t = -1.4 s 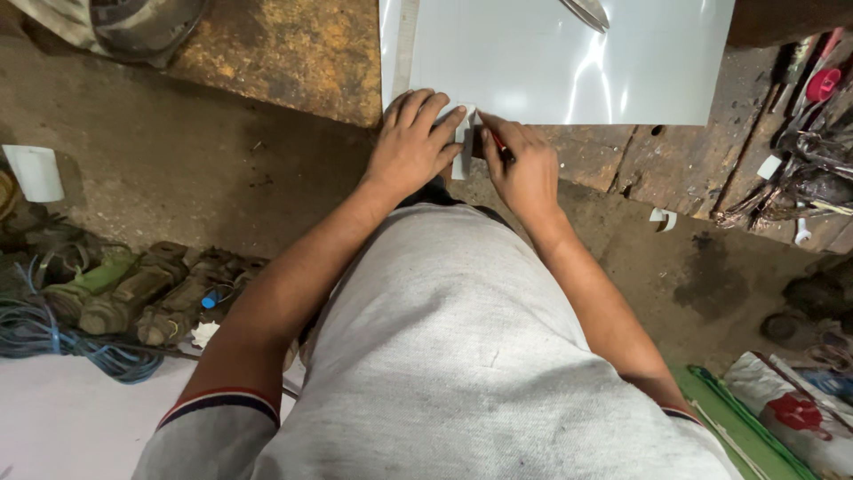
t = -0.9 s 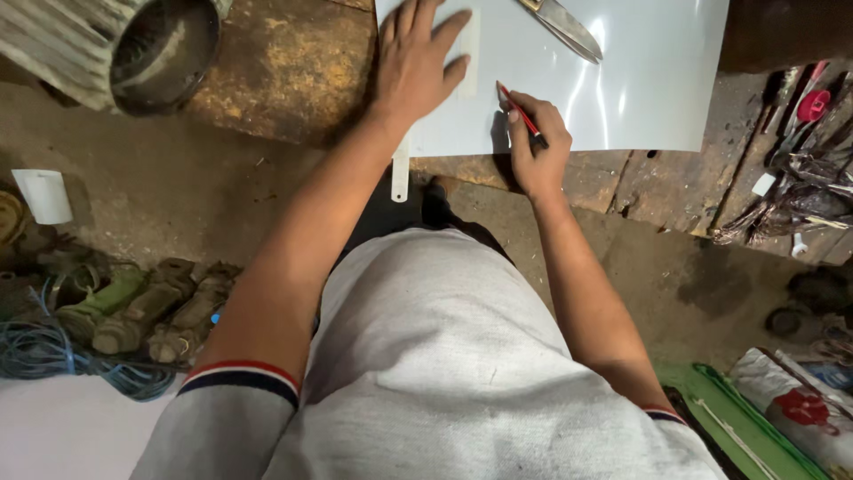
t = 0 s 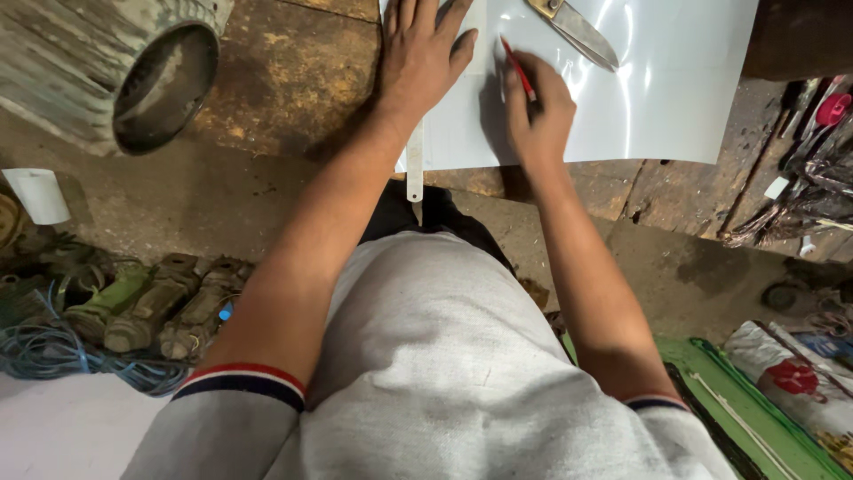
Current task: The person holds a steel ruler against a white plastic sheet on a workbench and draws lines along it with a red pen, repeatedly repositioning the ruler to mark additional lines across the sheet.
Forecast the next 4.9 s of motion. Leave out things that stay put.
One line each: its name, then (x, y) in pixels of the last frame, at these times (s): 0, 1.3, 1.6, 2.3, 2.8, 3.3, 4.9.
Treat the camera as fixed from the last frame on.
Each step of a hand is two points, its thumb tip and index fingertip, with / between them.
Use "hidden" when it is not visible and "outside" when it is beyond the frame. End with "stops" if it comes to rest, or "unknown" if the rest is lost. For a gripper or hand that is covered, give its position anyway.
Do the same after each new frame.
steel ruler: (416, 133) (473, 101) (494, 112) (495, 104) (493, 99) (488, 98) (479, 79)
red pen: (518, 69) (516, 134) (519, 132) (517, 127) (517, 126) (518, 125) (526, 25)
small white plastic strip: (477, 37) (574, 89) (574, 89) (574, 89) (574, 89) (574, 89) hidden
left hand: (473, 32)/outside (466, 95)/(459, 28) (476, 84)/(473, 7) (478, 84)/outside (476, 87)/outside (463, 130)/(464, 3) (468, 131)/(463, 23)
right hand: (514, 75)/(520, 51) (485, 175)/(503, 137) (481, 181)/(505, 133) (481, 180)/(502, 132) (481, 180)/(503, 132) (481, 180)/(503, 132) (496, 16)/(496, 15)

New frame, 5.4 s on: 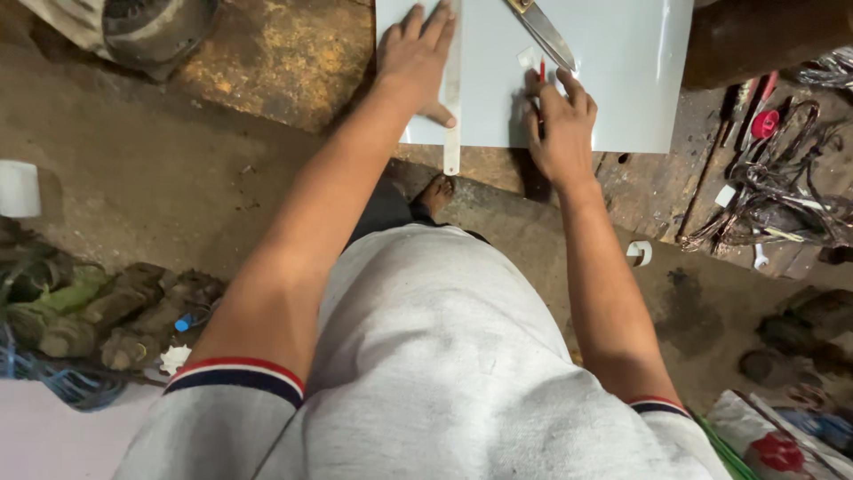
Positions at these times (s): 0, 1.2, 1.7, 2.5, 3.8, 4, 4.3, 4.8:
steel ruler: (454, 64) (410, 75) stops
red pen: (541, 83) (529, 179) (519, 183) (506, 154) (510, 59) (506, 25) (510, 22) (510, 14)
small white plastic strip: (532, 64) (468, 163) (467, 162) (468, 164) (475, 16) (475, 26) stops
left hand: (441, 129)/(442, 17) (465, 164)/(471, 129) (465, 164)/(469, 130) (460, 168)/(470, 131) (474, 35)/outside stops
right hand: (525, 114)/(525, 84) (513, 180)/(524, 150) (509, 176)/(509, 162) (490, 144)/(489, 138) (504, 54)/(506, 39) (499, 21)/(501, 5) (502, 15)/(503, 0) (496, 10)/outside

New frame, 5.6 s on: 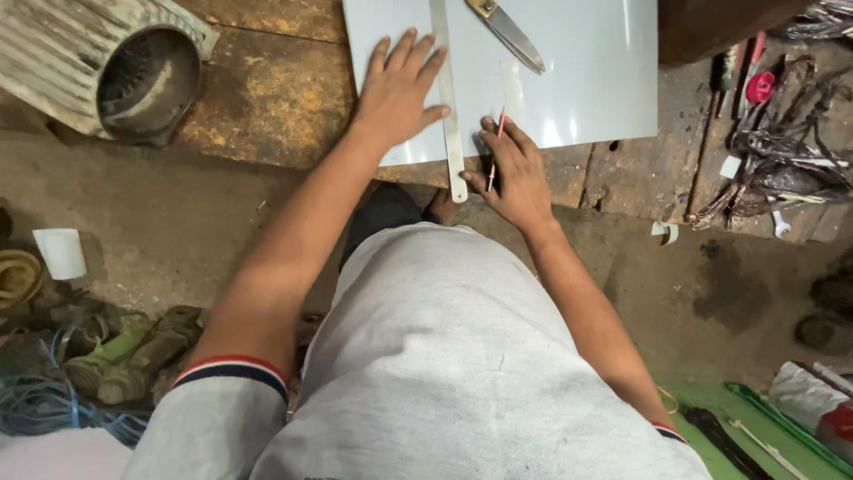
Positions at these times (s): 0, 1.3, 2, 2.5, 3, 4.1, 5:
steel ruler: (446, 88) (455, 91) (450, 85) (447, 89) (443, 83) (358, 114) (358, 114)
red pen: (496, 149) (496, 130) (499, 120) (479, 172) (474, 40) (483, 157) (495, 165)
small white plastic strip: (512, 91) (512, 91) (512, 91) (512, 91) hidden (473, 159) (470, 171)
left hand: (447, 111)/(439, 45) (449, 116)/(436, 24) (448, 125)/(435, 23) (452, 129)/(439, 38) (453, 131)/(441, 50) (464, 178)/(473, 144) (465, 182)/(472, 148)
right hand: (465, 172)/(484, 133) (456, 177)/(484, 133) (478, 160)/(495, 117) (478, 188)/(474, 150) (461, 47)/(461, 30) (480, 198)/(475, 177) (492, 168)/(490, 146)

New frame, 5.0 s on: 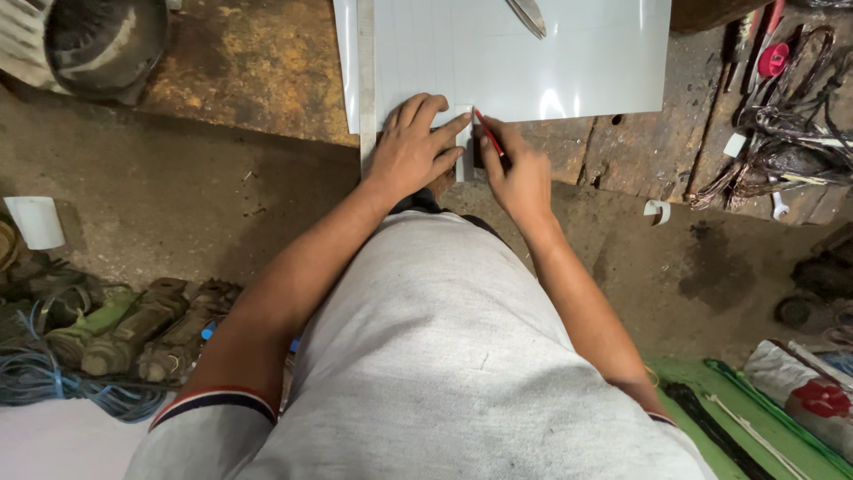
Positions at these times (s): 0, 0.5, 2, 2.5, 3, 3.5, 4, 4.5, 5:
steel ruler: (367, 64) (367, 64) (367, 64) (367, 64) (325, 68) (413, 75) (443, 78) (442, 72) (456, 76)
red pen: (490, 136) (507, 153) (494, 101) (467, 24) (455, 58) (498, 120) (479, 39) (503, 97) (496, 119)
small white plastic strip: (464, 143) (464, 138) (438, 21) (438, 19) (440, 17) (509, 79) (508, 73) (507, 66) (518, 79)
brass-handled scissors: (525, 12) (525, 12) (525, 12) (525, 12) (525, 12) (525, 12) outside (539, 15) (539, 15)
left hand: (459, 154)/(467, 118) (459, 146)/(465, 110) (431, 29)/outside (433, 32)/outside (395, 31)/outside (417, 105)/(412, 39) (437, 103)/(429, 18) (437, 100)/(426, 6) (433, 105)/(420, 9)
right hand: (487, 140)/(486, 116) (498, 152)/(494, 136) (490, 105)/(489, 84) (462, 26)/(459, 3) (448, 96)/(448, 66) (475, 148)/(484, 117) (475, 66)/(468, 30) (481, 125)/(487, 92) (456, 172)/(483, 130)

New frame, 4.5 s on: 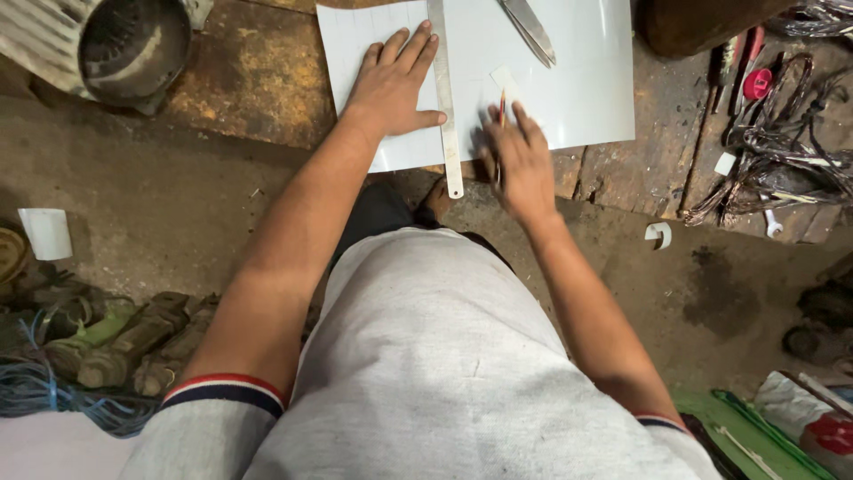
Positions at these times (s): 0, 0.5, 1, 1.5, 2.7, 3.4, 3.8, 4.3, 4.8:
steel ruler: (444, 85) (450, 88) (448, 91) (448, 91) (446, 92) (447, 100) stops
red pen: (503, 117) (497, 138) (497, 136) (498, 136) (507, 160) (483, 121) (497, 182) (483, 36) (521, 94)
left hand: (441, 120)/(431, 34) (437, 125)/(426, 37) (437, 136)/(427, 40) (438, 137)/(426, 41) (440, 137)/(428, 39) (442, 137)/(429, 44) (447, 140)/(433, 48) (447, 138)/(434, 46) (440, 124)/(451, 51)
right hand: (482, 143)/(487, 112) (458, 187)/(484, 148) (456, 188)/(483, 146) (456, 189)/(483, 147) (478, 172)/(493, 145) (480, 117)/(477, 108) (482, 176)/(479, 162) (460, 20)/(467, 24) (514, 117)/(506, 96)

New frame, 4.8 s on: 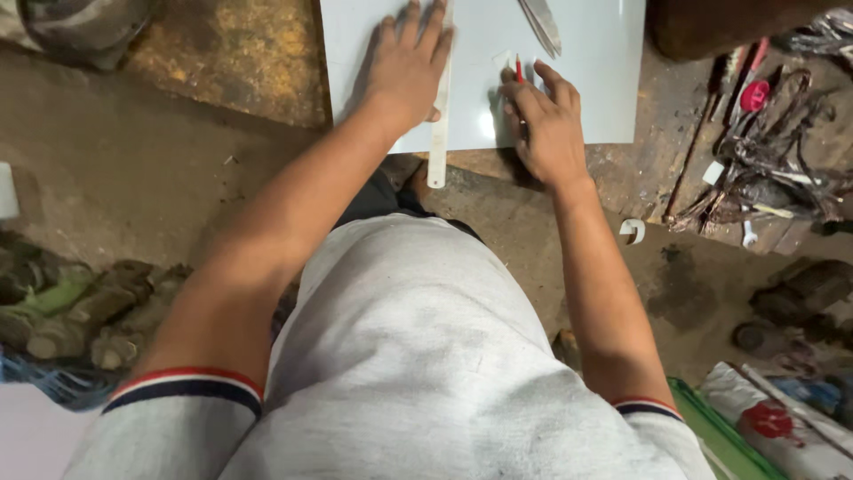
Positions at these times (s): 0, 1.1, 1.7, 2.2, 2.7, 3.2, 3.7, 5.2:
red pen: (520, 84) (533, 200) (499, 172) (503, 177) (514, 108) (518, 116) (506, 64) (501, 117)
small white plastic strip: (508, 69) (464, 170) (462, 174) (462, 173) (459, 58) (460, 32) (465, 36) (517, 57)
left hand: (432, 107)/(449, 29) (465, 163)/(464, 141) (461, 164)/(465, 142) (457, 163)/(465, 139) (460, 49)/(462, 22) (459, 25)/outside (460, 30)/outside (443, 110)/(442, 36)
right hand: (511, 108)/(505, 85) (519, 177)/(516, 158) (494, 170)/(493, 156) (485, 165)/(485, 158) (511, 103)/(510, 91) (516, 115)/(513, 102) (507, 62)/(504, 50) (479, 150)/(486, 118)

